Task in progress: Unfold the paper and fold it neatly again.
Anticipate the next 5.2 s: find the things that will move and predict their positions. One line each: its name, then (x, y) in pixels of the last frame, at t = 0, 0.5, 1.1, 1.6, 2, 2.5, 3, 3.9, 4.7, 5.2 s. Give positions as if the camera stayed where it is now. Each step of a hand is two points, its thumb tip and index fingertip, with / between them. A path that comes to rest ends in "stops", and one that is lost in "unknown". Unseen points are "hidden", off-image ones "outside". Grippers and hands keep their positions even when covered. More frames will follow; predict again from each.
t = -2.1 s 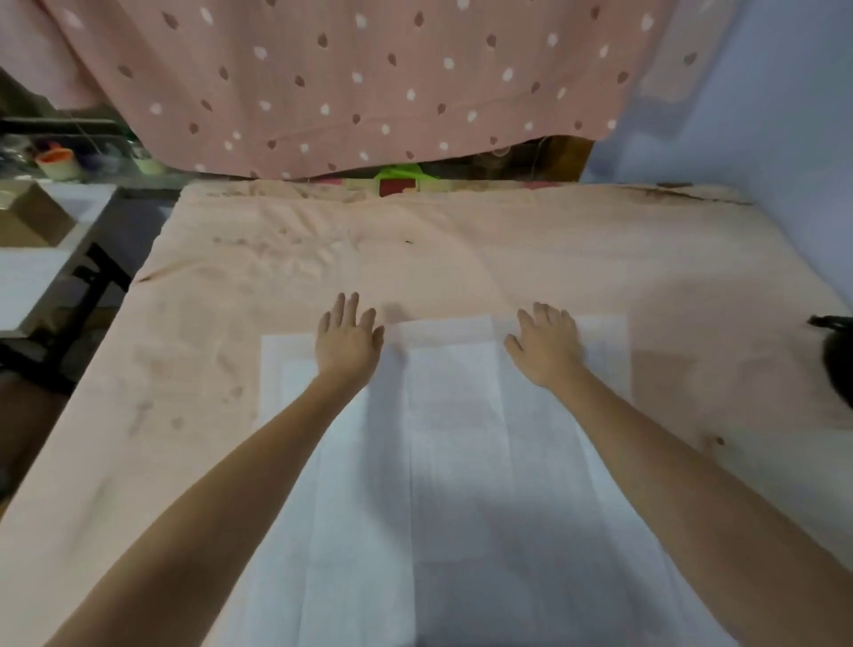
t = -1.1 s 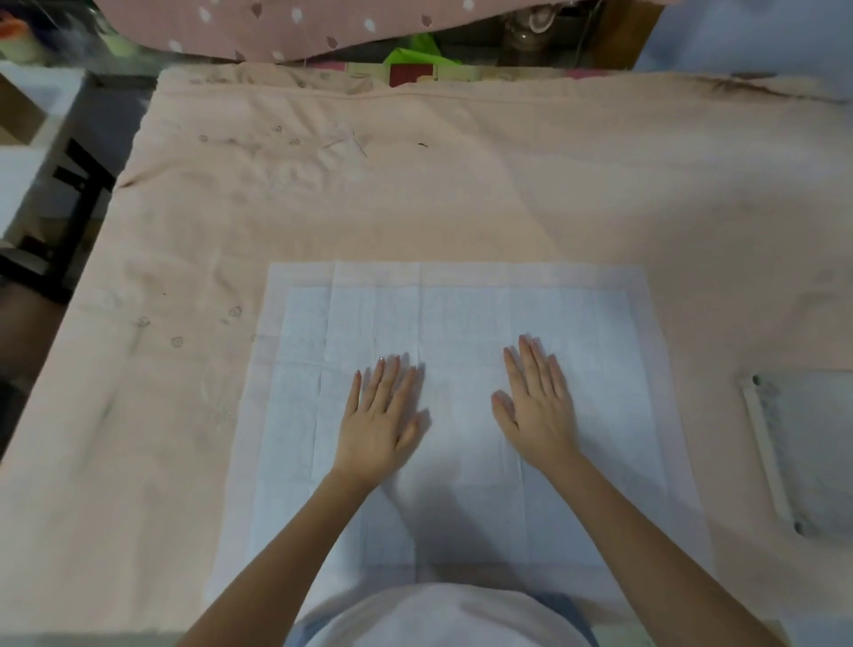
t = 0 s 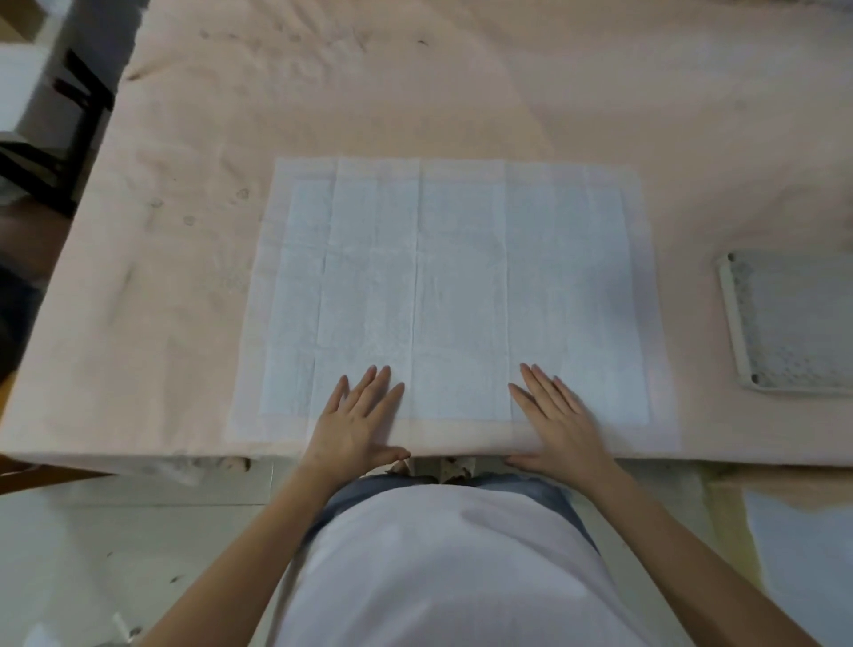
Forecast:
white and grey paper sheet: (456, 300) (459, 306) (462, 271) stops
left hand: (401, 461)/(392, 394) (381, 469)/(392, 413) (370, 324)/(364, 332) (381, 282)/(376, 277) (426, 314)/(426, 282) (424, 309)/(416, 286) (428, 316)/(422, 277) (447, 313)/(429, 279) (364, 302)/(357, 269) (303, 280)/(295, 250)
right hand: (502, 460)/(515, 388) (534, 433)/(532, 424) (557, 323)/(565, 338) (536, 289)/(542, 292) (528, 299)/(533, 281) (443, 309)/(458, 310) (507, 319)/(531, 294) (616, 322)/(641, 294) (506, 316)/(517, 293) (509, 317)/(511, 296)

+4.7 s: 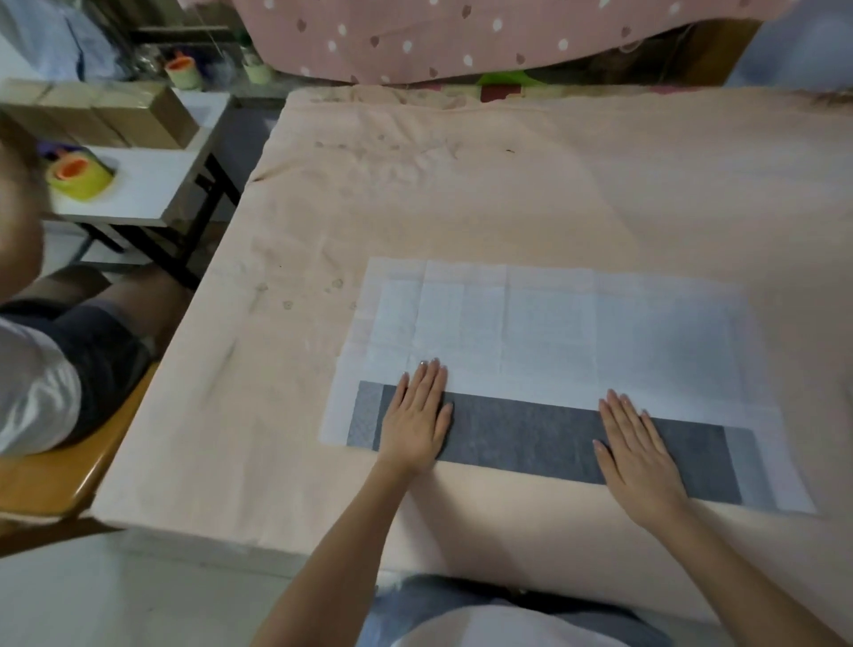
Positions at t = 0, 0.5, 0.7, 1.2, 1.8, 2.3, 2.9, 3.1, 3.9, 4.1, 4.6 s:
white and grey paper sheet: (553, 376) (553, 376) (553, 376) (553, 376) (547, 368) (555, 387) (546, 410) (544, 410) (548, 401) stops
left hand: (445, 402)/(440, 367) (389, 376)/(381, 343) (439, 337)/(429, 300) (480, 289)/(469, 254) (479, 283)/(472, 275) (466, 315)/(467, 307) (445, 383)/(463, 348) (455, 406)/(459, 361) (494, 373)/(485, 342) stops
right hand: (598, 434)/(608, 405) (601, 434)/(600, 408) (620, 390)/(613, 364) (600, 296)/(596, 265) (606, 282)/(610, 281) (633, 323)/(646, 323) (617, 413)/(612, 396) (608, 429)/(605, 405) (508, 381)/(523, 345) (499, 373)/(517, 336) (550, 375)/(564, 340)

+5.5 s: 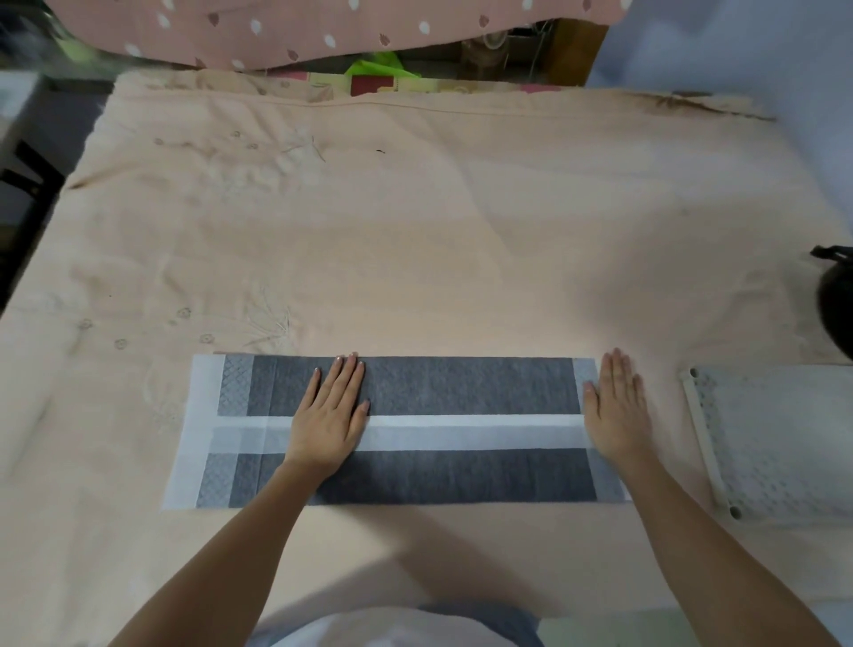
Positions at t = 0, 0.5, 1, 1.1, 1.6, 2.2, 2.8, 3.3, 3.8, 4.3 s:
white and grey paper sheet: (411, 430) (411, 430) (411, 430) (411, 430) (411, 430) (395, 440) (417, 440) (468, 439) (481, 429) (481, 429)
left hand: (364, 398)/(353, 362) (364, 400)/(357, 361) (364, 402)/(358, 374) (348, 398)/(342, 368) (238, 390)/(224, 355) (234, 387)/(208, 390) (243, 367)/(240, 364) (348, 354)/(343, 357) (421, 374)/(412, 381) (360, 405)/(353, 368)
right hand: (591, 385)/(613, 357) (394, 390)/(410, 350) (390, 393)/(404, 355) (390, 394)/(405, 356) (391, 394)/(401, 357) (202, 509)/(237, 433) (244, 475)/(255, 487) (353, 470)/(365, 489) (409, 476)/(406, 494) (413, 478)/(418, 506)

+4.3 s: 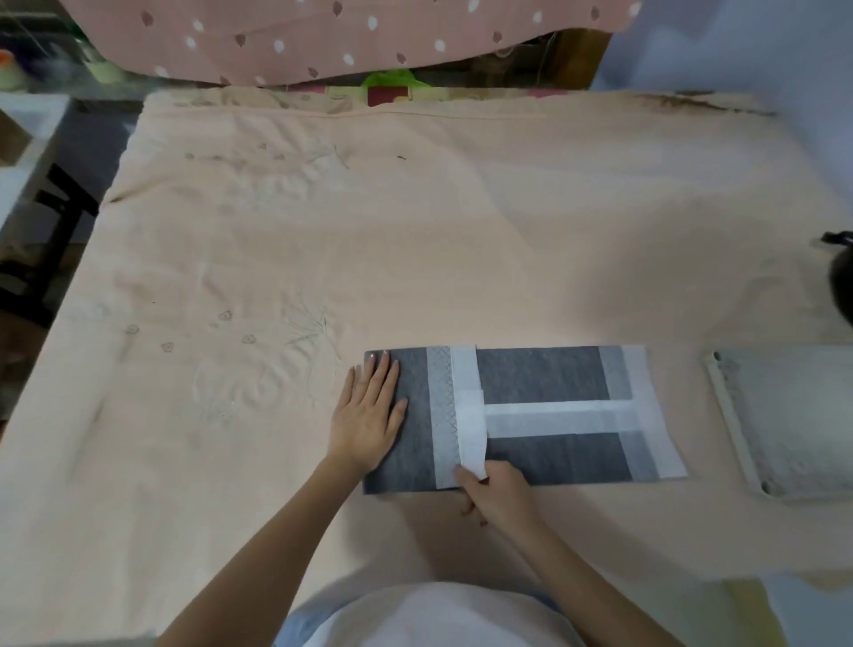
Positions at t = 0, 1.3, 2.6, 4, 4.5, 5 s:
left hand: (402, 398)/(391, 363) (405, 400)/(392, 368) (395, 443)/(387, 410) (606, 404)/(593, 385) (643, 408)/(628, 376) (682, 405)/(643, 372)
right hand: (456, 466)/(462, 492) (459, 382)/(469, 348) (393, 443)/(400, 404) (629, 498)/(662, 469) (664, 464)/(704, 457) (657, 453)/(666, 462)

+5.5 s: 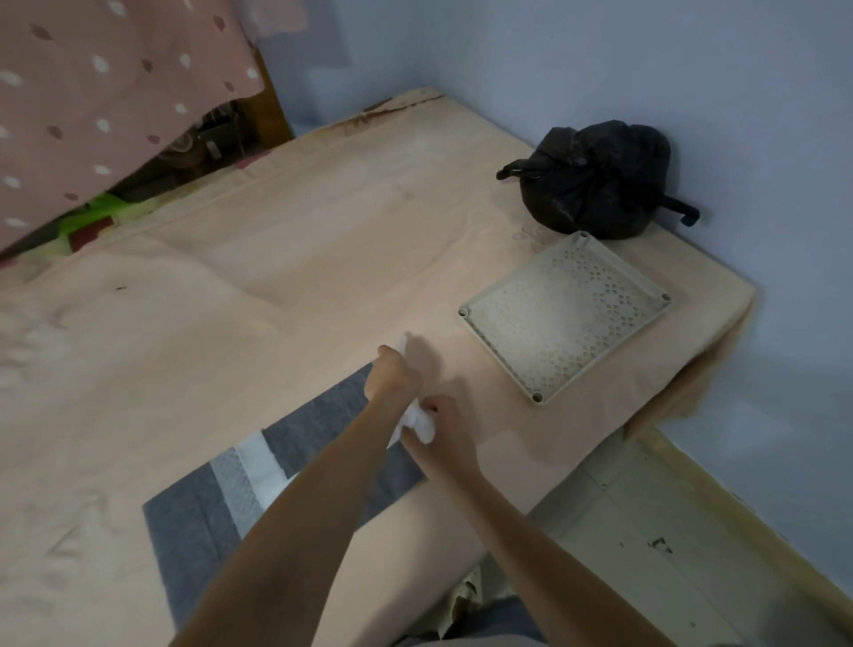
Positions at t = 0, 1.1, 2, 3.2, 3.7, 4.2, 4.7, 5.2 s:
white and grey paper sheet: (304, 478) (270, 507) stops
left hand: (403, 373)/(387, 360) (260, 487)/(252, 478) (281, 484)/(260, 447) (302, 497)/(282, 477) (292, 503)/(272, 482) (292, 502)/(270, 480) (138, 610)/(147, 551) (156, 634)/(166, 579)
right hand: (404, 430)/(415, 413) (297, 542)/(292, 487) (260, 471)/(259, 430) (316, 428)/(317, 391) (303, 498)/(304, 462) (332, 483)/(334, 446) (370, 430)/(337, 427) (412, 423)/(391, 428)

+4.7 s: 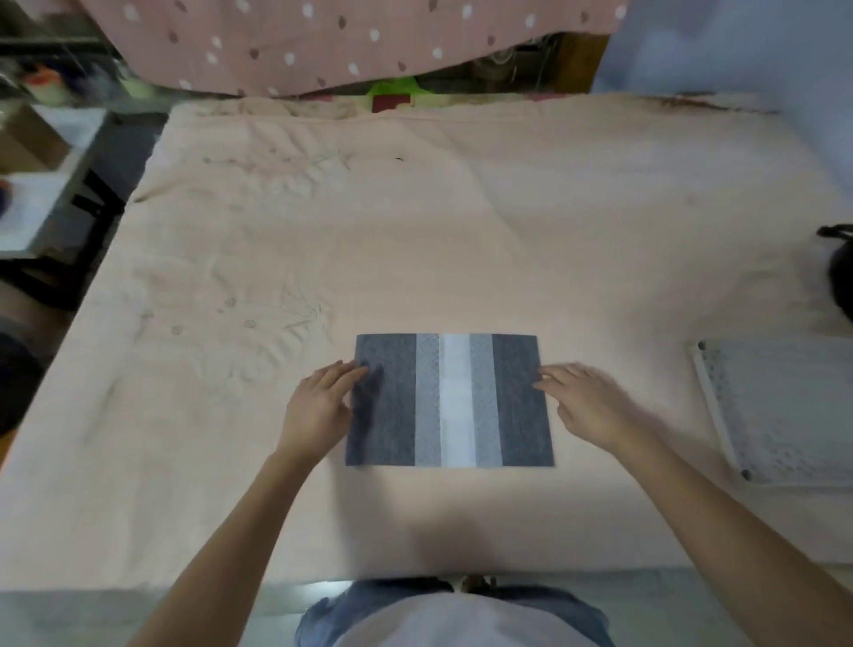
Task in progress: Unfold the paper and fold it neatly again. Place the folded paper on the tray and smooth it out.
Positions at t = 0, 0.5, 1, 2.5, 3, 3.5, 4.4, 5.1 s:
white and grey paper sheet: (449, 399) (449, 400) (452, 397) (432, 420) (434, 418) (443, 379) (695, 431) outside
left hand: (336, 406)/(359, 370) (334, 430)/(358, 398) (357, 387)/(358, 388) (343, 397)/(346, 403) (364, 414)/(365, 395) (370, 373)/(372, 355) (600, 373)/(607, 349) outside
right hand: (563, 395)/(530, 373) (600, 413)/(577, 405) (563, 415)/(531, 384) (494, 409)/(494, 403) (491, 425)/(491, 416) (507, 391)/(510, 383) (789, 506)/(789, 490) outside

